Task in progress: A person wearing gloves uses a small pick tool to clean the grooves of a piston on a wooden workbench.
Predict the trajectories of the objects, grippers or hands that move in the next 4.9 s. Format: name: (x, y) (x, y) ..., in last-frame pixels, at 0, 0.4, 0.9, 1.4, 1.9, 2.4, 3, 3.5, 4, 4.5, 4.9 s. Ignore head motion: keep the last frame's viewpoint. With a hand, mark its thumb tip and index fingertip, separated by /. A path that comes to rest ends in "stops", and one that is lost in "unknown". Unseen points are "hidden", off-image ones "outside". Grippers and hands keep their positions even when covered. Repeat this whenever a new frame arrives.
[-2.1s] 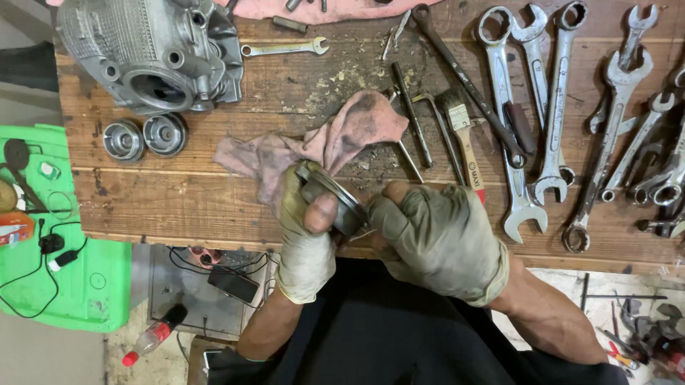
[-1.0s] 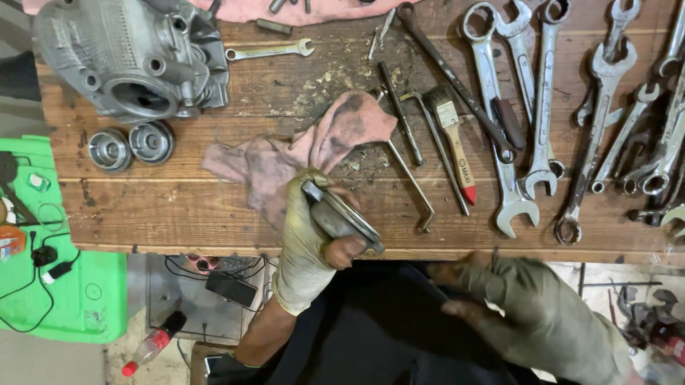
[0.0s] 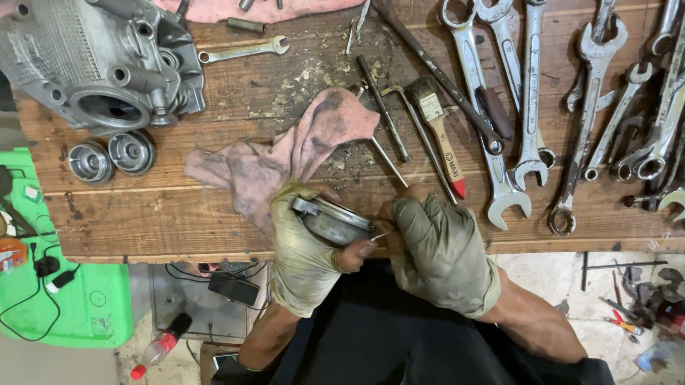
round grooved metal piston part: (334, 221) (275, 219) (306, 218) (306, 213) (309, 214) (314, 217) (320, 217) (318, 217) (315, 217) stops
thin pick tool with brass handle: (383, 235) (446, 238) (385, 246) (355, 233) (373, 237) (369, 235) (370, 234) (369, 236) (363, 232) (359, 235) (354, 234)
left hand: (369, 243)/(320, 196) (258, 230)/(245, 183) (303, 225)/(285, 190) (307, 217)/(291, 183) (322, 225)/(292, 184) (321, 228)/(297, 188) (337, 230)/(300, 191) (328, 228)/(298, 188) (325, 229)/(293, 190) (325, 226)/(298, 189) (317, 222)/(293, 185)
right hand: (388, 223)/(385, 208) (451, 242)/(445, 236) (382, 255)/(376, 233) (351, 237)/(356, 235) (359, 242)/(343, 213) (366, 240)/(359, 210) (369, 238)/(354, 222) (367, 241)/(352, 222) (362, 236)/(353, 222) (357, 239)/(354, 226) (354, 237)/(349, 223)

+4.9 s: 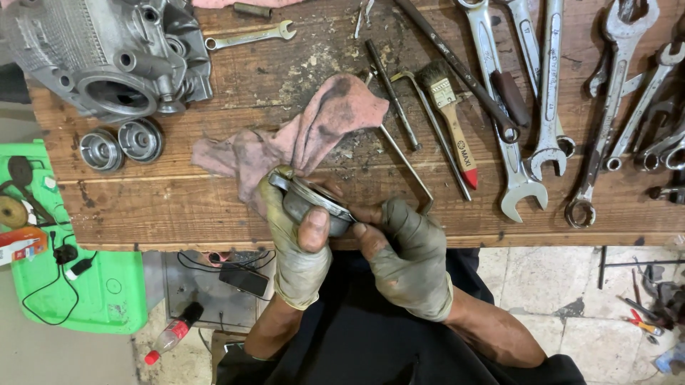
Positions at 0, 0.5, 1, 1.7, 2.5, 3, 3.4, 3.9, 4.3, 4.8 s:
left hand: (321, 210)/(298, 174) (315, 210)/(296, 179) (313, 212)/(288, 177) (310, 215)/(282, 177) (332, 201)/(297, 170) (338, 208)/(288, 171) (330, 204)/(294, 170) (340, 212)/(295, 178) (341, 210)/(293, 174) (342, 208)/(298, 176)
right hand: (360, 227)/(354, 213) (359, 227)/(359, 213) (367, 235)/(385, 212) (358, 220)/(353, 213) (347, 211)/(351, 211) (350, 210)/(349, 216) (358, 211)/(358, 212) (359, 213)/(360, 217) (360, 215)/(361, 220) (368, 214)/(374, 225)

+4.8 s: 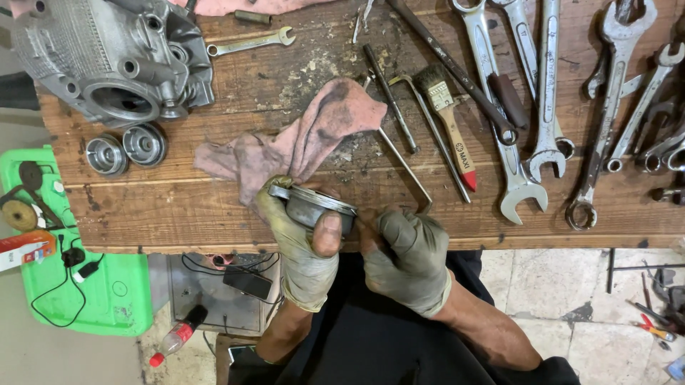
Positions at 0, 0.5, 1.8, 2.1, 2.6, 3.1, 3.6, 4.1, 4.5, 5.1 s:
round grooved metal piston part: (318, 209) (316, 208) (322, 210) (323, 217) (302, 204) (299, 205) (293, 199) (300, 191) stops
thin pick tool with brass handle: (371, 229) (361, 222) (384, 210) (397, 198) (397, 227) (410, 192) (369, 182) (380, 201) (374, 220) (367, 171)
left hand: (341, 211)/(298, 180) (340, 208)/(296, 173) (350, 216)/(301, 178) (363, 231)/(293, 185) (315, 238)/(289, 159) (332, 251)/(320, 170) (304, 230)/(306, 159) (317, 205)/(311, 157) (314, 209)/(307, 157) (316, 201)/(313, 158)
right hand: (367, 217)/(374, 228) (358, 231)/(361, 219) (370, 203)/(368, 206) (415, 202)/(400, 192) (408, 230)/(380, 198) (376, 196)/(374, 196) (334, 195)/(346, 190) (347, 188)/(349, 205) (325, 203)/(339, 215) (336, 179)/(338, 176)

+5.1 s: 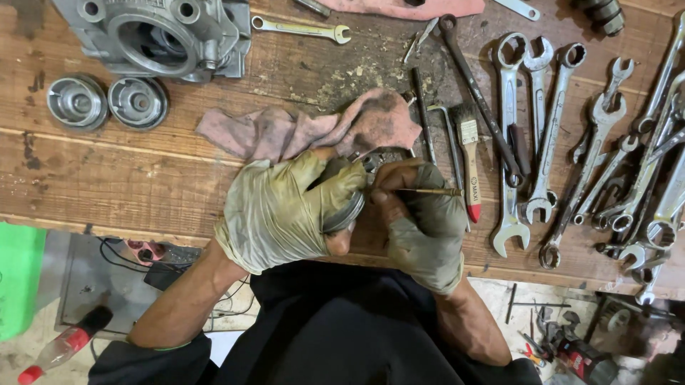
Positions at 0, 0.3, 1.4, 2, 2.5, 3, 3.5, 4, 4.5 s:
round grooved metal piston part: (342, 197) (342, 199) (340, 201) (342, 204) (341, 206) (348, 203) (352, 199) (352, 195) (359, 195)
thin pick tool with brass handle: (417, 190) (414, 215) (415, 211) (398, 249) (403, 247) (424, 212) (429, 204) (421, 248) (434, 232)
left hand: (352, 210)/(364, 167) (354, 218)/(360, 174) (346, 218)/(361, 169) (356, 214)/(360, 166) (366, 244)/(364, 175) (362, 218)/(351, 166) (356, 224)/(345, 181) (350, 212)/(362, 179) (365, 213)/(375, 175)
right hand: (381, 192)/(387, 190) (376, 203)/(381, 208) (372, 200)/(377, 210) (362, 230)/(366, 236) (359, 225)/(358, 231) (376, 197)/(383, 204) (392, 195)/(399, 199) (373, 216)/(380, 232) (393, 216)/(401, 226)

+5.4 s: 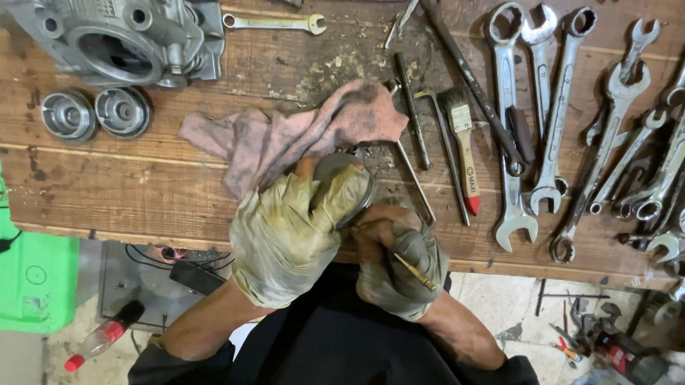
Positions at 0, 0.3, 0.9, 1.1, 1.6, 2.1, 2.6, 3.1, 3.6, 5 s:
round grooved metal piston part: (344, 189) (342, 192) (348, 196) (350, 196) (348, 196) (350, 193) (349, 193) (353, 193) (353, 191) (358, 190)
thin pick tool with brass handle: (402, 260) (398, 268) (397, 278) (382, 291) (440, 211) (432, 222) (424, 241) (409, 273) (454, 212) (424, 253)
left hand: (323, 187)/(359, 167) (320, 193)/(355, 169) (343, 189)/(367, 174) (343, 188)/(369, 174) (356, 203)/(359, 174) (362, 200)/(358, 171) (363, 202)/(353, 171) (339, 199)/(357, 165) (363, 197)/(359, 164) (354, 190)/(365, 165)
right hand: (365, 218)/(363, 237) (366, 225)/(367, 236) (374, 240)/(371, 232) (361, 265)/(372, 250) (400, 201)/(406, 203) (394, 203)/(396, 209) (384, 216)/(372, 226) (366, 232)/(364, 239) (414, 206)/(434, 205) (376, 229)/(447, 234)

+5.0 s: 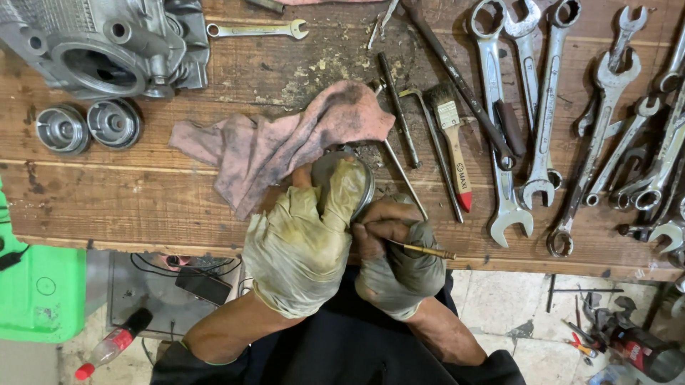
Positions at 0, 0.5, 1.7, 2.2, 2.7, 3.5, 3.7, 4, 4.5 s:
round grooved metal piston part: (342, 186) (336, 187) (322, 203) (316, 200) (314, 202) (308, 203) (310, 206) stops
thin pick tool with brass handle: (409, 246) (444, 205) (405, 221) (393, 227) (401, 214) (395, 206) (397, 227) (380, 233) (370, 246)
left hand: (339, 186)/(348, 160) (342, 200)/(337, 159) (322, 224)/(305, 189) (315, 223)/(293, 182) (320, 219)/(289, 188) (310, 219)/(277, 194) (310, 220)/(278, 193) (303, 223)/(266, 211) (295, 230)/(282, 208)
right hand: (363, 225)/(426, 224) (397, 205)/(424, 198) (364, 212)/(378, 224) (346, 210)/(355, 215) (361, 204)/(369, 217) (363, 194)/(367, 197) (356, 215)/(356, 220) (337, 214)/(344, 229) (313, 217)/(324, 230)

